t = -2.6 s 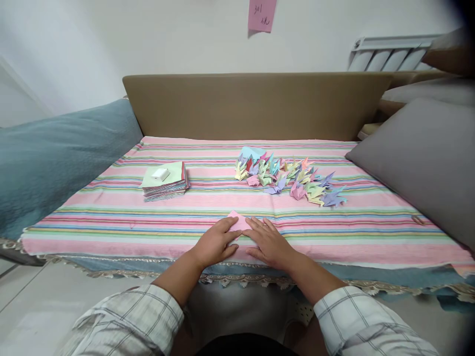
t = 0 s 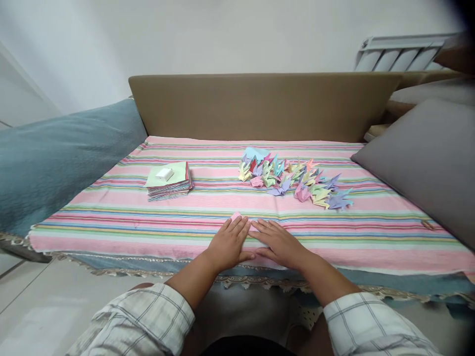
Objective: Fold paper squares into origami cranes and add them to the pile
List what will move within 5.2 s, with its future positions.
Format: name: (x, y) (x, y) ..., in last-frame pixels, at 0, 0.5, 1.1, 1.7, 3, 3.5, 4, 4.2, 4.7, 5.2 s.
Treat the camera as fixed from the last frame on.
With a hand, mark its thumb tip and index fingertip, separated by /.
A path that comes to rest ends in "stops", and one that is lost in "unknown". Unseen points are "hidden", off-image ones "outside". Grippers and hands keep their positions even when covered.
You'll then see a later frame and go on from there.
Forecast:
pink origami paper: (240, 221) (253, 224) (250, 228) (241, 226) stops
left hand: (255, 259)/(252, 224) (251, 256)/(253, 225) (243, 224)/(246, 222) (236, 219)/(236, 207) (235, 228)/(237, 220) (239, 230)/(240, 221) (242, 227)/(246, 219) (244, 224)/(247, 220) (241, 239)/(244, 230) (244, 235)/(246, 227)
right hand: (256, 250)/(248, 233) (270, 229)/(267, 224) (255, 231)/(252, 229) (251, 228)/(247, 225) (248, 229)/(245, 224) stops

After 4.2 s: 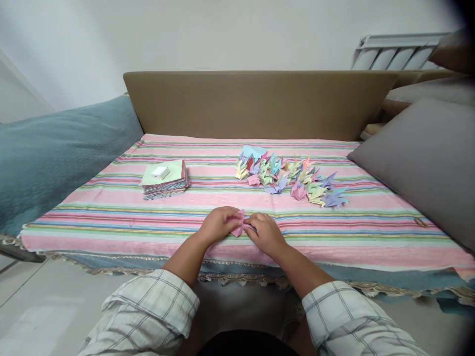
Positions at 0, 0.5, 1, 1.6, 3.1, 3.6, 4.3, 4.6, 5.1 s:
pink origami paper: (239, 223) (235, 222) (237, 222) (245, 221) (249, 222) (248, 224) (250, 223) stops
left hand: (240, 223)/(243, 219) (237, 237)/(240, 229) (240, 233)/(242, 225) (241, 227)/(246, 216) (246, 228)/(250, 223) (243, 229)/(246, 226) (245, 229)/(249, 225) stops
right hand: (245, 228)/(243, 223) (245, 229)/(243, 223) (245, 229)/(243, 223) (257, 222)/(250, 219) (253, 226)/(252, 229) (252, 225)/(252, 230) (254, 222)/(253, 221) (257, 222)/(255, 222) (259, 221)/(253, 222)

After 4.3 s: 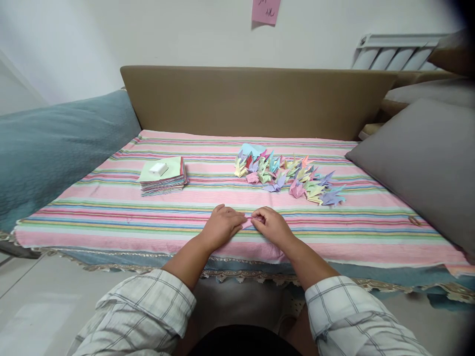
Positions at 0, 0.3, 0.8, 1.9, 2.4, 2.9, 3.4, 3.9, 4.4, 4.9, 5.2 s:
right hand: (253, 220)/(251, 219) (255, 219)/(253, 220) (257, 219)/(251, 219) (262, 223)/(252, 224) (265, 226)/(253, 226) (270, 221)/(264, 221) (261, 220)/(258, 218) (259, 221)/(253, 221) stops

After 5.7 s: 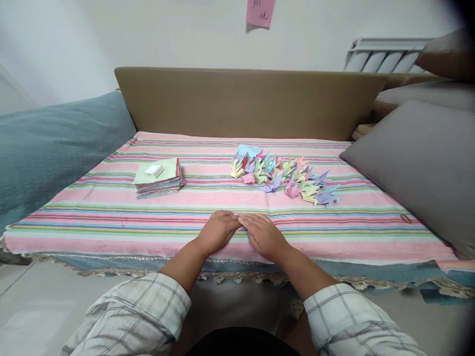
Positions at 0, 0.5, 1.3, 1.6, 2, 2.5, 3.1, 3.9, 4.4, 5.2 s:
pink origami paper: (240, 222) (233, 222) (231, 222) (230, 222) (228, 222) (227, 223) (227, 222) (224, 223) (226, 223) (234, 225)
left hand: (240, 227)/(248, 225) (228, 224)/(226, 227) (224, 224)/(218, 225) (221, 222)/(222, 215) (220, 221)/(221, 221) (218, 219)/(220, 219) (216, 220)/(223, 219) (215, 220)/(219, 215) (219, 222)/(222, 219) (224, 242)/(235, 219)
right hand: (250, 230)/(238, 219) (242, 237)/(235, 225) (241, 239)/(234, 228) unknown

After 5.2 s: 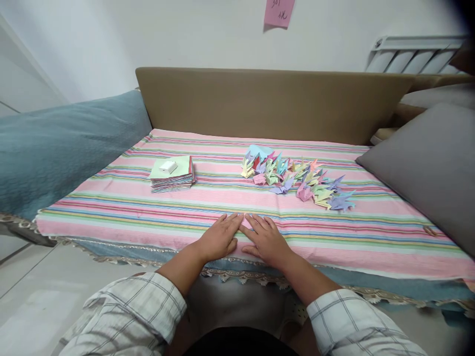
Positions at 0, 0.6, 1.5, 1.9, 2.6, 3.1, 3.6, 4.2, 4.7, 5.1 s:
pink origami paper: (244, 223) (251, 220) (254, 222) (253, 221) (254, 221) (255, 220) (254, 221) (248, 220) stops
left hand: (233, 239)/(245, 217) (232, 246)/(250, 230) (233, 246)/(249, 229) (233, 245)/(249, 229) (235, 246)/(251, 229) (236, 246)/(251, 231) (236, 246)/(249, 230) (235, 246)/(251, 222) (236, 245)/(247, 215) (231, 245)/(244, 220)
right hand: (243, 248)/(239, 225) (257, 237)/(258, 227) (272, 225)/(269, 223) (266, 222)/(261, 223) (266, 223)/(262, 222) (266, 222)/(265, 222) (264, 221)/(257, 214) (243, 247)/(245, 220) (244, 252)/(244, 224) (244, 251)/(242, 226)

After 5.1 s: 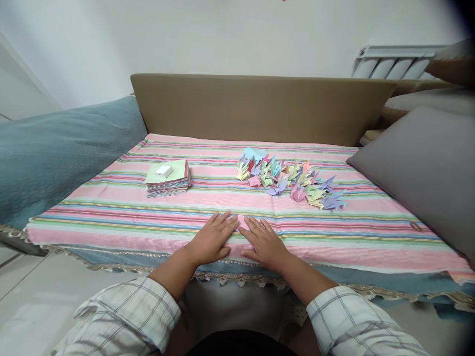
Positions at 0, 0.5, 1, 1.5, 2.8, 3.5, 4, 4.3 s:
left hand: (228, 248)/(240, 223) (238, 236)/(237, 230) (240, 231)/(239, 230) (240, 226)/(238, 226) (238, 225)/(231, 228) (236, 228)/(242, 227) (239, 237)/(247, 232) (240, 239)/(248, 233)
right hand: (241, 253)/(238, 229) (247, 235)/(241, 228) (246, 231)/(244, 229) (244, 230)/(245, 230) (245, 226)/(246, 226) (249, 226)/(243, 221) (248, 226)/(243, 220) (252, 223)/(245, 219)

